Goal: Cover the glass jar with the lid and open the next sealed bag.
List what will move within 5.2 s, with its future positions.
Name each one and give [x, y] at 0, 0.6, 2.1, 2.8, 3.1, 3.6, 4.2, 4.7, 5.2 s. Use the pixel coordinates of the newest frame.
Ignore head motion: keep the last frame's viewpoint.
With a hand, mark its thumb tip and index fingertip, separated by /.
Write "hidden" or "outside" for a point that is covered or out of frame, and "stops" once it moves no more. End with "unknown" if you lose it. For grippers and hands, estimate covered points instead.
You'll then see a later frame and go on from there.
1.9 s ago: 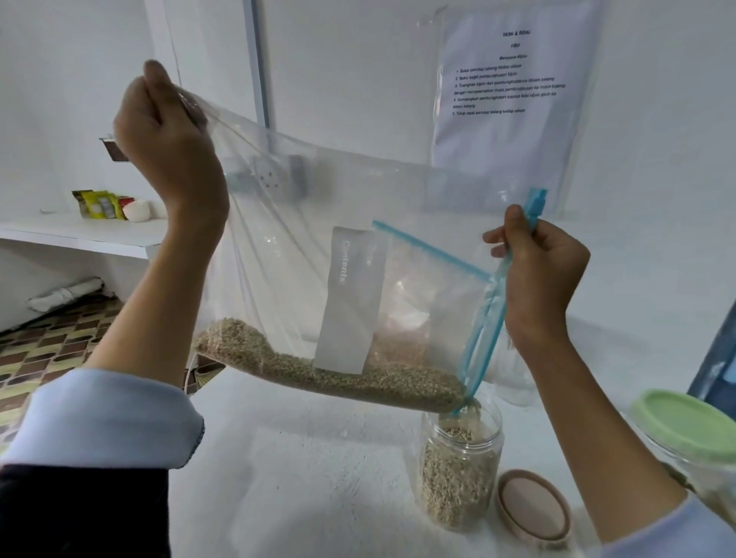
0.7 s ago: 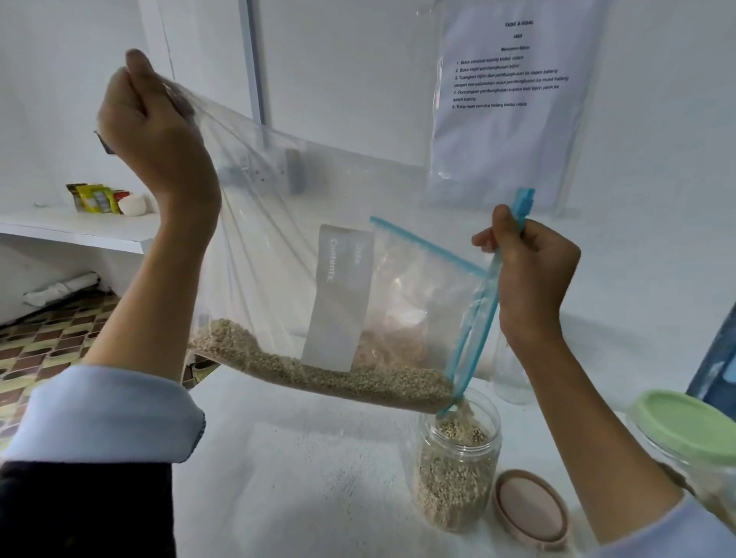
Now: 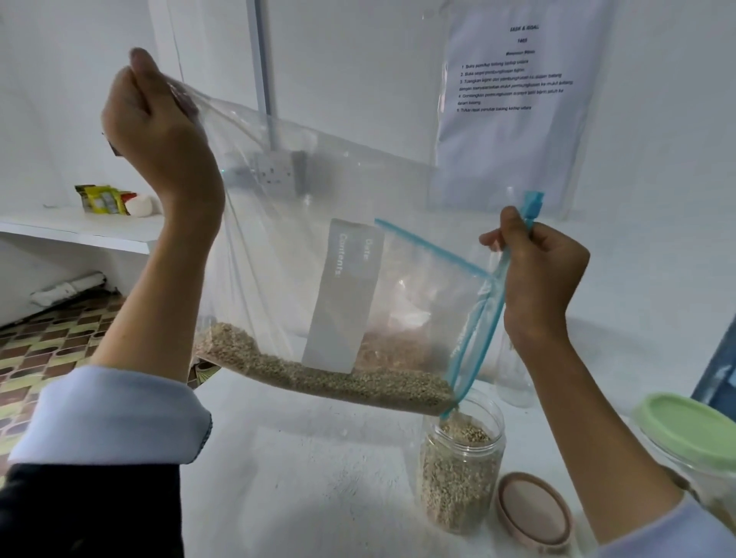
large clear zip bag with white label: [342, 274] [346, 276] [344, 275] [348, 278] [347, 275] [348, 278] [350, 273] [360, 268] [353, 275]
left hand: [139, 42]/[173, 93] [141, 58]/[184, 112] [132, 60]/[179, 118] [144, 54]/[189, 108] [143, 35]/[179, 88] unknown
right hand: [506, 205]/[489, 230] [508, 207]/[492, 229] [499, 206]/[485, 228] [502, 211]/[490, 234] [508, 206]/[492, 235] [516, 218]/[499, 243] [517, 215]/[496, 240] [527, 214]/[506, 240] [524, 216]/[504, 245]

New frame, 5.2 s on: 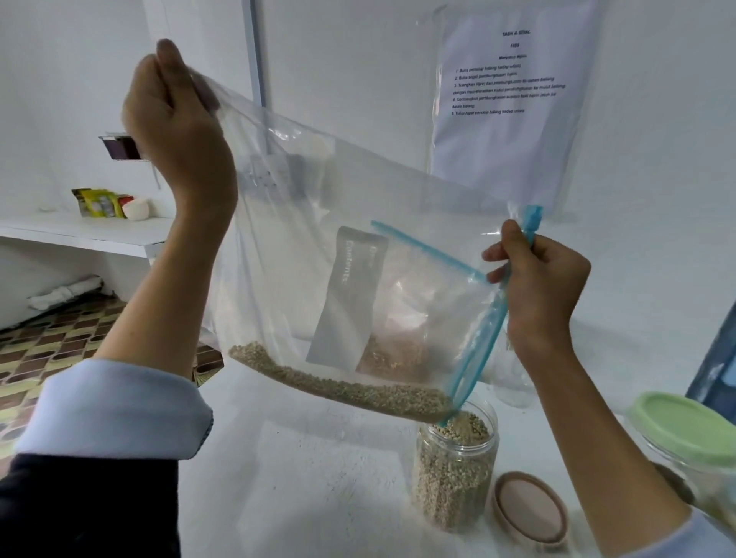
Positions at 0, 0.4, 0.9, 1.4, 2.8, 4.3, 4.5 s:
large clear zip bag with white label: [348, 276] [350, 280] [360, 281] [367, 288] [384, 302] [402, 272] [400, 273]
left hand: [154, 32]/[191, 86] [162, 23]/[203, 85] [177, 33]/[218, 98] [220, 87]/[246, 137] [297, 264]/[278, 229] [275, 213]/[284, 226] [274, 213]/[285, 221]
right hand: [517, 217]/[497, 245] [515, 223]/[496, 250] [530, 229]/[509, 253] [535, 242]/[516, 264] [547, 264]/[523, 288] [559, 274]/[549, 281] [558, 273]/[546, 280]

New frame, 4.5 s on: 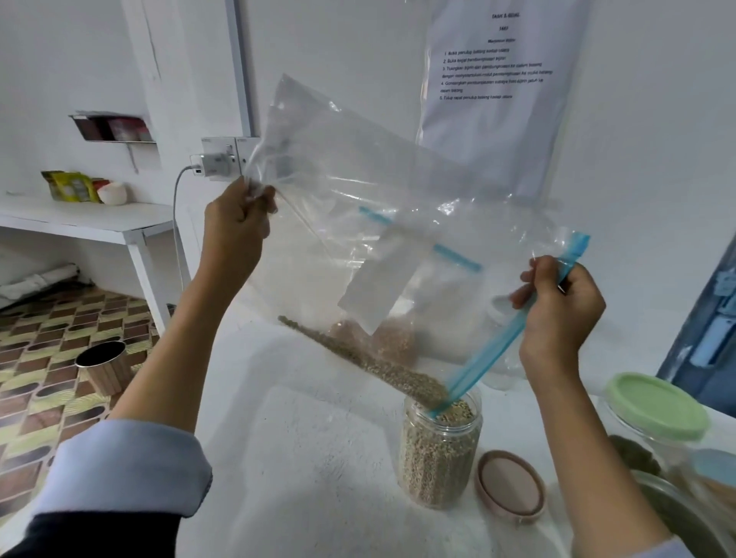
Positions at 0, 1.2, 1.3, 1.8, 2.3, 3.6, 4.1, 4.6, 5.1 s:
large clear zip bag with white label: [388, 259] [398, 246] [393, 246] [397, 247] [401, 242] [423, 237] [433, 234] [428, 225] [445, 219]
left hand: [259, 197]/[270, 206] [283, 169]/[285, 195] [282, 170]/[285, 196] [277, 171]/[283, 198] [297, 161]/[296, 190] [362, 121]/[363, 149] [367, 120]/[370, 143] [351, 125]/[349, 149] [344, 140]/[347, 165]
right hand: [542, 259]/[530, 266] [549, 264]/[539, 268] [539, 261]/[530, 266] [545, 261]/[536, 265] [544, 266]/[538, 268] [540, 294]/[540, 293] [556, 297]/[553, 294] [575, 280]/[565, 275] [611, 224]/[597, 223]

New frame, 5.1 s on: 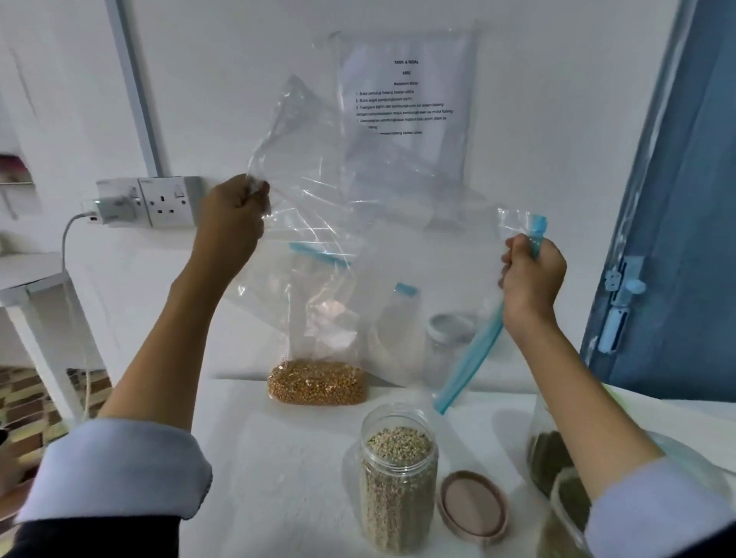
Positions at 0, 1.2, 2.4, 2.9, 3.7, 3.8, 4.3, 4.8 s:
large clear zip bag with white label: [374, 253] outside outside outside outside outside outside outside
long white tray: [679, 423] [679, 423] [679, 423] [679, 423] [657, 430] [662, 431] [727, 353] [654, 429]
left hand: [260, 182]/[265, 208] [660, 241]/[661, 284] [706, 327]/[718, 328] outside/[709, 361] outside outside outside outside
right hand: [519, 243]/[507, 244] outside outside outside outside outside outside outside

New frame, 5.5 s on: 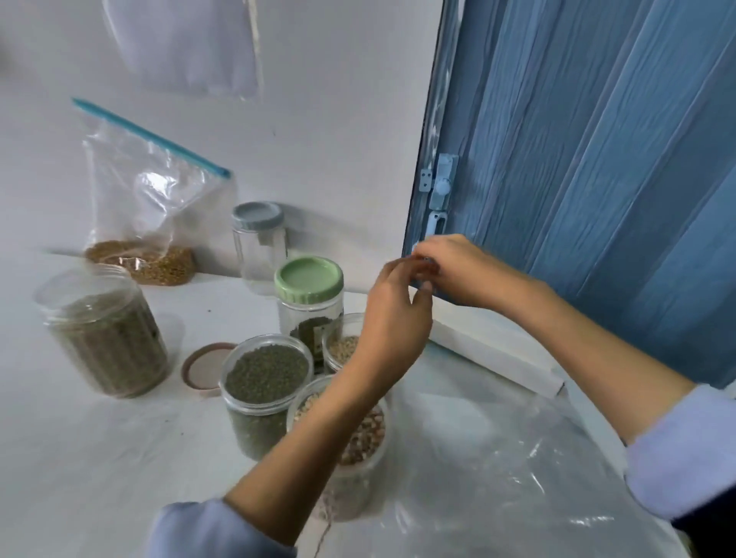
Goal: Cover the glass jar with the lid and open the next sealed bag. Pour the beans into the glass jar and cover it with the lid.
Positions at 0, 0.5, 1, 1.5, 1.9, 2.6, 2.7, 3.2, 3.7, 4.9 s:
clear jar of pale grains: [106, 334] [106, 334] [124, 334] [112, 338] [110, 344] [108, 343] [109, 344] [110, 349] [166, 328] [214, 317]
pink jar lid: [208, 368] [208, 368] [210, 367] [79, 266] [84, 287] [84, 288] [87, 289] [88, 289] [167, 271] [246, 272]
left hand: [420, 281]/[433, 260] [95, 209]/[120, 202] [84, 253]/[122, 264] [18, 244]/[107, 256] [69, 264]/[101, 255] [53, 259]/[110, 267] [51, 256]/[110, 267] [74, 269]/[104, 280] [151, 270]/[161, 277] [262, 242]/[233, 223]
right hand: [411, 269]/[414, 275] [171, 271]/[191, 265] [184, 389]/[206, 333] [78, 275]/[131, 257] [106, 300]/[108, 279] [85, 288]/[103, 270] [116, 272]/[125, 271] [40, 307]/[92, 262] [132, 282]/[160, 240] [223, 210]/[265, 195]

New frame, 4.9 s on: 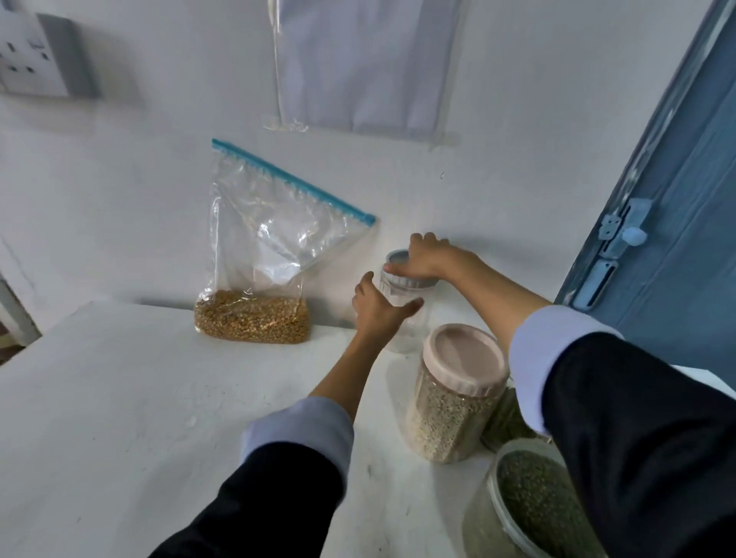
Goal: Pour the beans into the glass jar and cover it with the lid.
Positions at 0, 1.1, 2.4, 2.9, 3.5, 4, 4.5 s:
empty clear jar: [405, 316] [317, 403] hidden [273, 495] [280, 455] [272, 458] [270, 458]
grey-blue jar lid: [407, 267] [309, 347] [257, 462] [230, 469] [301, 344] [349, 510] [349, 535]
left hand: [418, 301]/[371, 275] [338, 373]/[319, 335] unknown
right hand: [381, 266]/[415, 244] [258, 336]/[325, 285] [190, 433]/[212, 430] [187, 403]/[239, 411] [281, 301]/[300, 292] [376, 434]/[368, 443] [363, 451]/[362, 433]

